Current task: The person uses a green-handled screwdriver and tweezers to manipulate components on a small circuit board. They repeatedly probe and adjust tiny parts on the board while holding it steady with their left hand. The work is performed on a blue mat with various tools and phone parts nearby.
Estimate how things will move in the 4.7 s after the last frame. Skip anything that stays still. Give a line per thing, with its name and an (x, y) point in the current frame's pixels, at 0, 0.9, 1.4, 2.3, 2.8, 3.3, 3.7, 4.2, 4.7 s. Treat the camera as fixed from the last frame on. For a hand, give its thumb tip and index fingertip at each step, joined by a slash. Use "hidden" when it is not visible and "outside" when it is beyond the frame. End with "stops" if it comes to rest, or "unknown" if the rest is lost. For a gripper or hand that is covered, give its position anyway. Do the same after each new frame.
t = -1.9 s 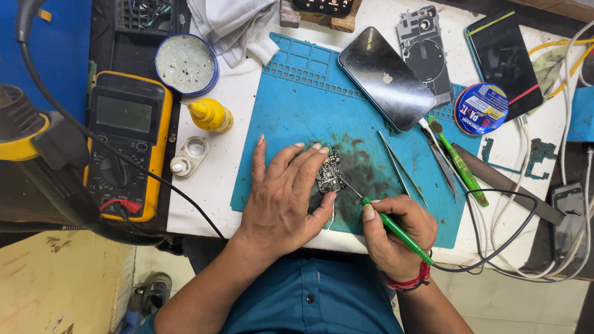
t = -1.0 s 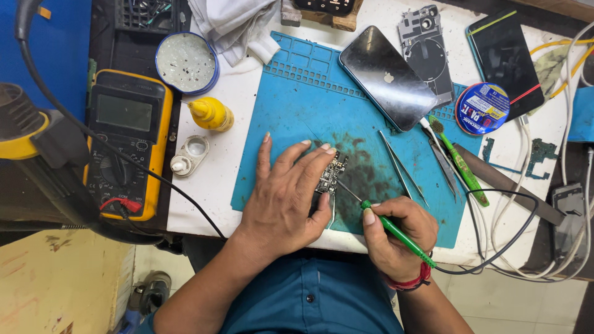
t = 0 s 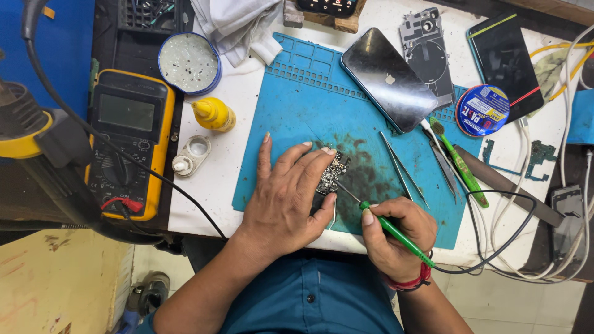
green-handled soldering iron: (389, 226) (389, 227) (394, 228) (392, 225) (390, 223) (390, 222) (389, 221) (399, 219) (396, 222)
right hand: (367, 210)/(376, 210) (367, 210)/(375, 209) (374, 208)/(382, 208) (372, 208)/(379, 208) (372, 207)/(378, 206) (371, 205)/(377, 203) (370, 204)/(377, 202) (385, 206)/(393, 199) (380, 207)/(388, 203)

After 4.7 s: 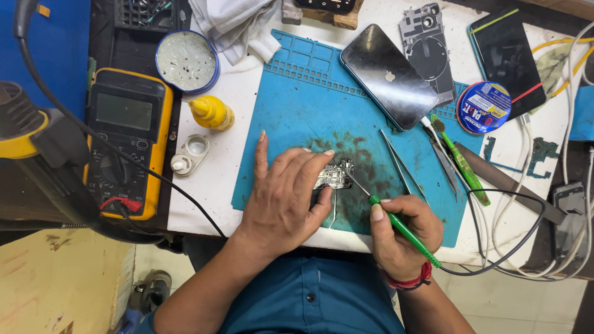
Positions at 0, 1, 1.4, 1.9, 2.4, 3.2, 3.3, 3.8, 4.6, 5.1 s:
right hand: (379, 206)/(387, 202) (369, 205)/(377, 202) (369, 205)/(377, 203) (368, 206)/(375, 203) (370, 206)/(377, 204) (366, 207)/(374, 205) stops

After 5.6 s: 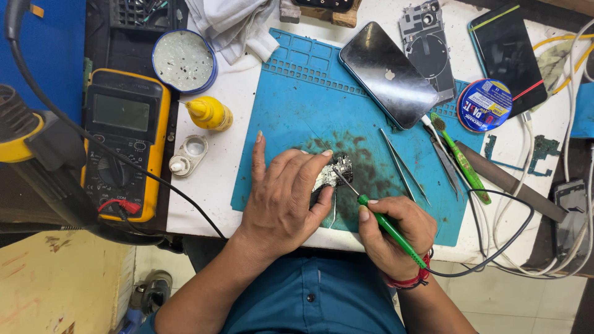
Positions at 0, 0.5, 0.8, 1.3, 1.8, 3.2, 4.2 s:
green-handled soldering iron: (384, 223) (384, 223) (384, 223) (385, 223) (385, 224) outside hidden
right hand: (363, 206)/(373, 204) (364, 206)/(373, 204) (364, 207)/(374, 204) (365, 206)/(374, 205) (365, 207)/(374, 205) outside outside

